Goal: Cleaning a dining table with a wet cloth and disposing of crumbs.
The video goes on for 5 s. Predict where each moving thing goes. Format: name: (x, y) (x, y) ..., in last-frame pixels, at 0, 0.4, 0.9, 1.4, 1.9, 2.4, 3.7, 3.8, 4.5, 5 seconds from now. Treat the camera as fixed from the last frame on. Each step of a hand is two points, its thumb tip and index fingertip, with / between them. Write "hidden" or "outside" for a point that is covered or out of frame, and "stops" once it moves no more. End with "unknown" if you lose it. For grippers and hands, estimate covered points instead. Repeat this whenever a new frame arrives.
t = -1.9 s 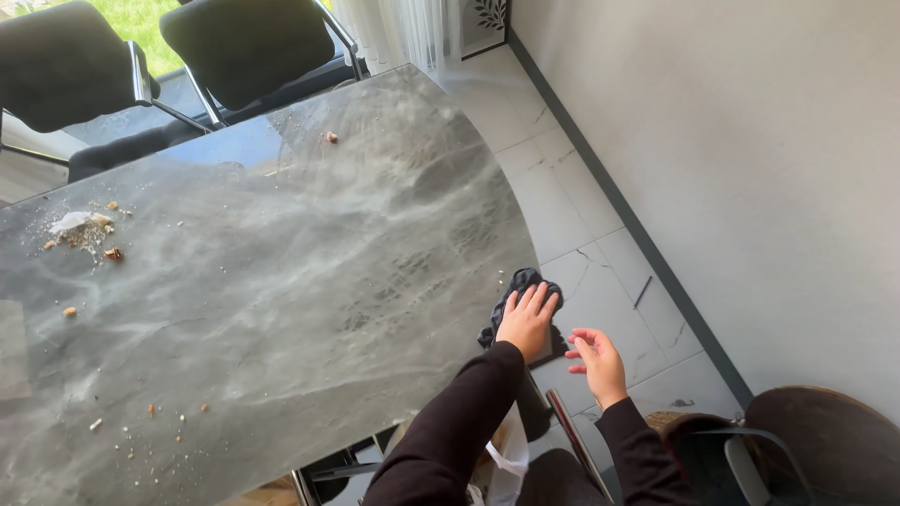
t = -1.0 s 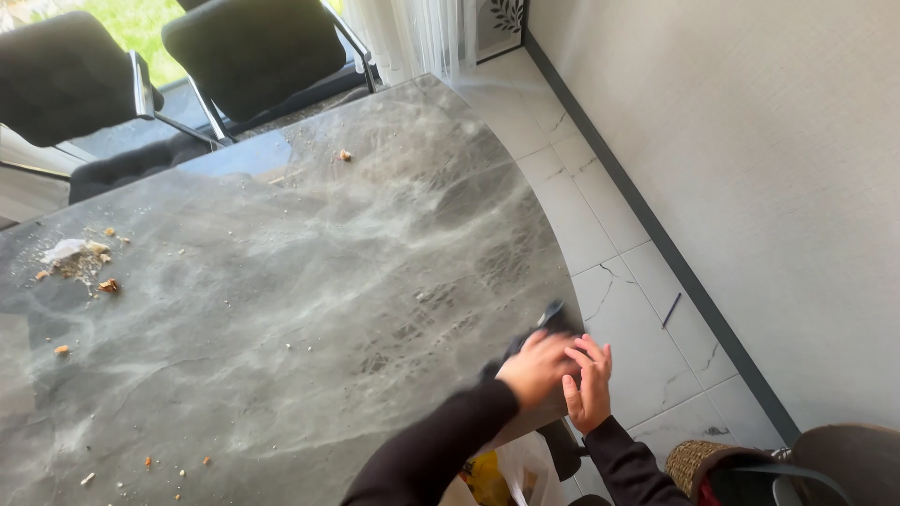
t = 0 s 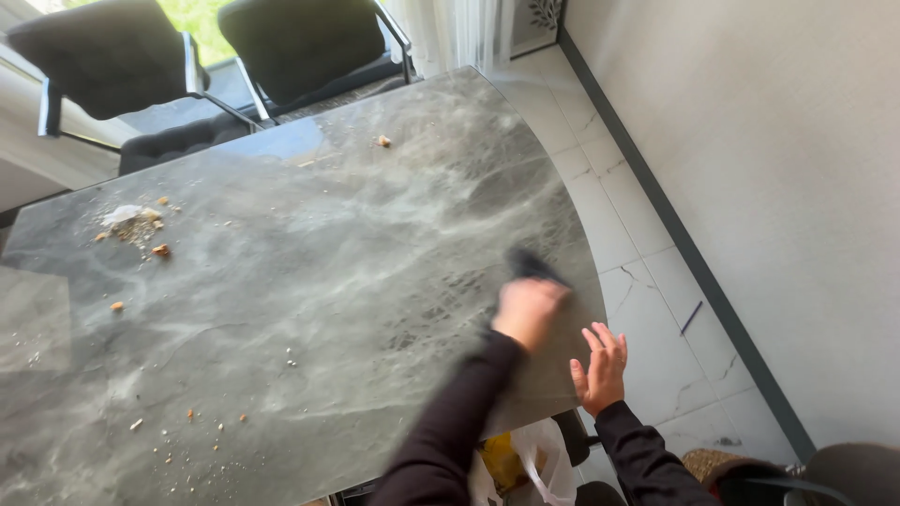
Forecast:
dark cleaning cloth: (533, 273) (392, 251) (560, 243) (321, 208) (394, 259) (367, 419) (300, 443) (331, 414) (132, 371) outside
left hand: (542, 305)/(552, 291) (402, 267)/(405, 253) (566, 270)/(581, 254) (331, 214)/(330, 202) (414, 279)/(415, 266) (372, 446)/(377, 424) (309, 470)/(322, 450) (338, 435)/(349, 414) (127, 382)/(121, 363) outside
right hand: (574, 358)/(589, 331) (575, 354)/(591, 326) (572, 351)/(586, 322) (571, 348)/(584, 320) (569, 345)/(579, 316) (553, 348)/(565, 328) (416, 444)/(431, 400) (417, 444)/(432, 400) (409, 448)/(428, 399) outside

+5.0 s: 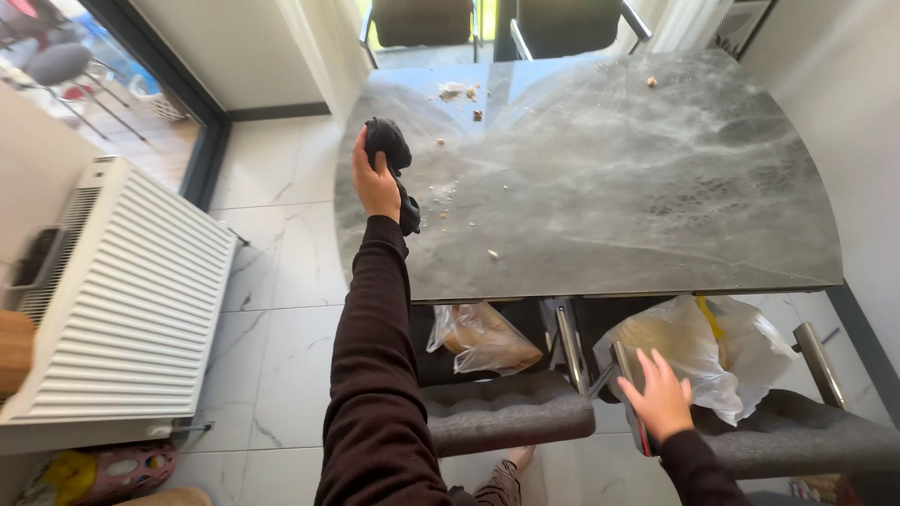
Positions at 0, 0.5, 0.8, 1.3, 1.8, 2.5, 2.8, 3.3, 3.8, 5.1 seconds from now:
dark cleaning cloth: (390, 157) (384, 208) (384, 224) (388, 261) (476, 247) (443, 159) (397, 239) (404, 145) (429, 209) (380, 204)
left hand: (380, 152)/(366, 127) (371, 197)/(358, 178) (377, 234)/(383, 217) (382, 296)/(399, 279) (464, 276)/(480, 269) (438, 165)/(453, 161) (382, 255)/(400, 250) (397, 157)/(414, 152) (416, 236)/(434, 228) (375, 217)/(393, 210)
right hand: (620, 381)/(641, 350) (537, 395)/(547, 369) (470, 342)/(483, 324) (431, 313)/(448, 301) (486, 284)/(504, 277) (480, 258)/(497, 250) (444, 267)/(459, 263) (410, 281)/(443, 289) (406, 278)/(441, 283) (410, 263)/(447, 267)

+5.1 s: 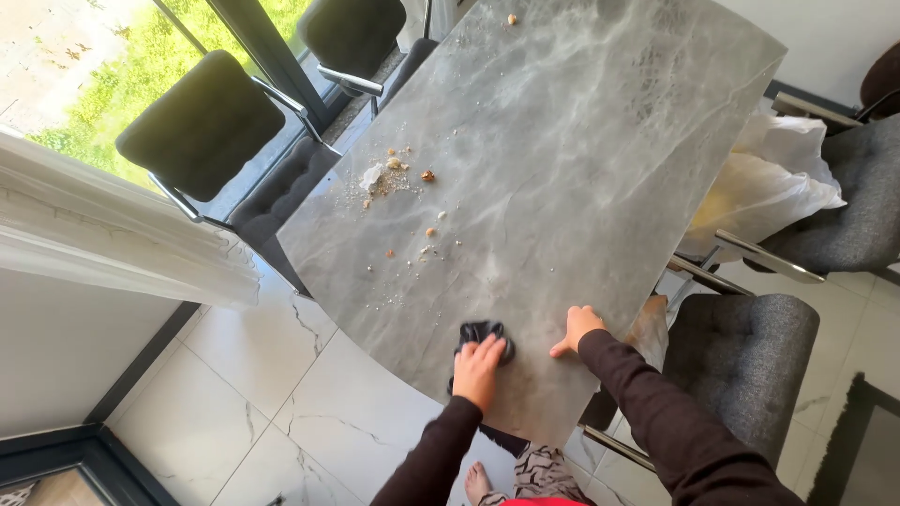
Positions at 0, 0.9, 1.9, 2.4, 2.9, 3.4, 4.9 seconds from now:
dark cleaning cloth: (482, 343) (485, 250) (594, 292) (430, 267) (330, 303) (300, 249) (464, 218)
white paper scrap: (371, 176) (371, 176) (371, 176) (371, 176) (371, 176) (371, 176) (453, 265)
pile of food crumbs: (390, 181) (390, 181) (390, 181) (390, 181) (390, 181) (390, 181) (462, 238)
brown food chunk: (427, 176) (427, 176) (427, 176) (427, 176) (427, 176) (427, 176) (495, 233)
left hand: (492, 358)/(503, 335) (494, 265)/(502, 247) (601, 327)/(610, 310) (425, 260)/(416, 241) (313, 290)/(307, 275) (295, 236)/(284, 227) (454, 228)/(465, 211)
right hand: (552, 354)/(575, 321) (551, 355)/(575, 320) (604, 335)/(612, 323) (545, 359)/(563, 341) (547, 357)/(568, 329) (551, 365)/(573, 333) (554, 363)/(567, 329)

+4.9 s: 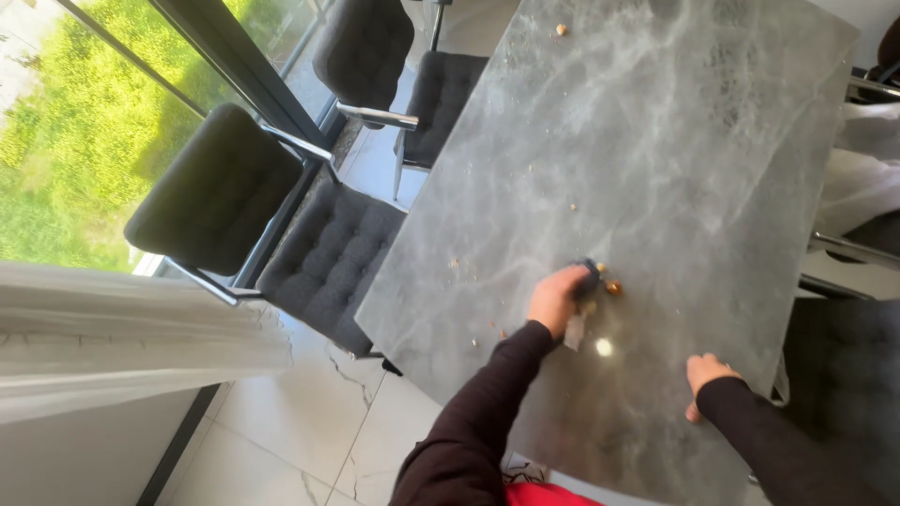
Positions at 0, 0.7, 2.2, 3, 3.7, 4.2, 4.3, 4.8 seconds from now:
dark cleaning cloth: (582, 280) (458, 259) (442, 294) (547, 256) (508, 258) (472, 242) (466, 251) (490, 232)
pile of food crumbs: (586, 304) (572, 323) stops
left hand: (570, 291)/(583, 271) (465, 273)/(468, 254) (440, 309)/(432, 287) (549, 271)/(546, 263) (523, 284)/(510, 259) (482, 258)/(478, 242) (472, 269)/(469, 253) (503, 249)/(502, 238)

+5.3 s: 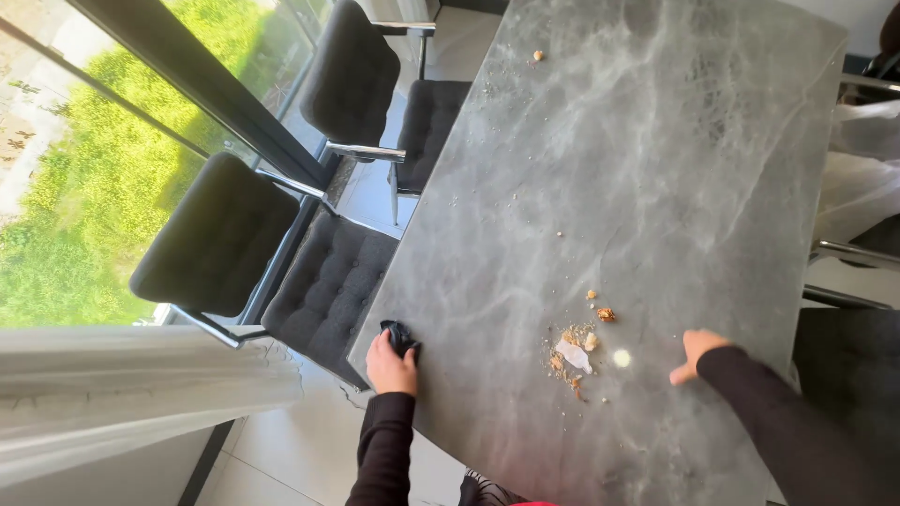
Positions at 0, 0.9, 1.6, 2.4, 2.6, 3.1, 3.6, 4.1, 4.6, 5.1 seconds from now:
dark cleaning cloth: (399, 342) (583, 278) (413, 309) (553, 163) (590, 260) (451, 177) (551, 103) (612, 304) (461, 201) (597, 241)
left hand: (413, 345)/(392, 328) (579, 288)/(589, 279) (431, 309)/(404, 297) (552, 173)/(562, 163) (584, 261)/(598, 257) (453, 178)/(443, 165) (552, 103)/(558, 93) (608, 307)/(629, 300) (473, 201)/(453, 188) (594, 248)/(608, 241)
right hand: (676, 382)/(690, 349) (671, 355)/(690, 318) (669, 351)/(685, 318) (677, 367)/(692, 331) (675, 366)/(692, 330) stops

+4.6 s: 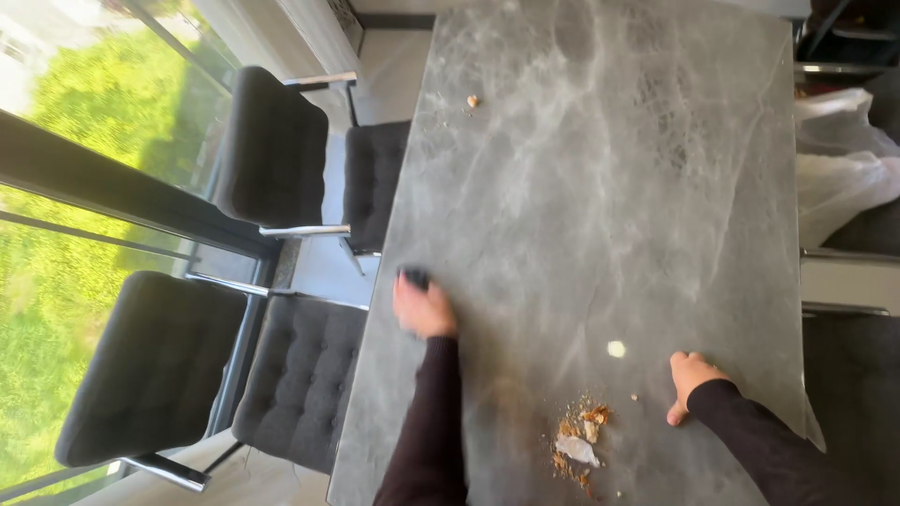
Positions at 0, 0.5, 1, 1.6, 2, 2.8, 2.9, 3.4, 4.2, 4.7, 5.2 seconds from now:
dark cleaning cloth: (415, 285) (573, 306) (381, 358) (409, 165) (453, 88) (609, 368) (597, 388) (390, 237) (644, 300) (595, 440) (486, 491)
white paper scrap: (577, 450) (577, 450) (577, 450) (577, 450) (577, 450) (577, 450) (577, 450) (577, 450) (577, 450) (560, 481) outside
pile of food crumbs: (575, 437) (575, 437) (575, 437) (575, 437) (575, 437) (575, 437) (575, 437) (575, 437) (575, 437) (573, 461) outside
tan food chunk: (472, 100) (472, 100) (472, 100) (472, 100) (472, 100) (580, 374) (596, 414) (597, 402) (597, 402) hidden hidden
left hand: (429, 282)/(403, 272) (572, 314)/(585, 304) (407, 364)/(375, 346) (414, 169)/(395, 158) (453, 95)/(449, 76) (599, 383)/(622, 368) (578, 393)/(602, 374) (398, 238)/(380, 224) (637, 312)/(664, 294) (585, 453)/(609, 432) (482, 504)/(488, 469)
right hand: (676, 424)/(687, 375) (676, 428)/(688, 377) (678, 427)/(690, 377) (688, 431)/(696, 382) (710, 424)/(711, 416) (678, 433)/(686, 379) (678, 435)/(686, 382) (684, 436)/(692, 385) (684, 433)/(690, 379) (677, 446)/(695, 424) outside

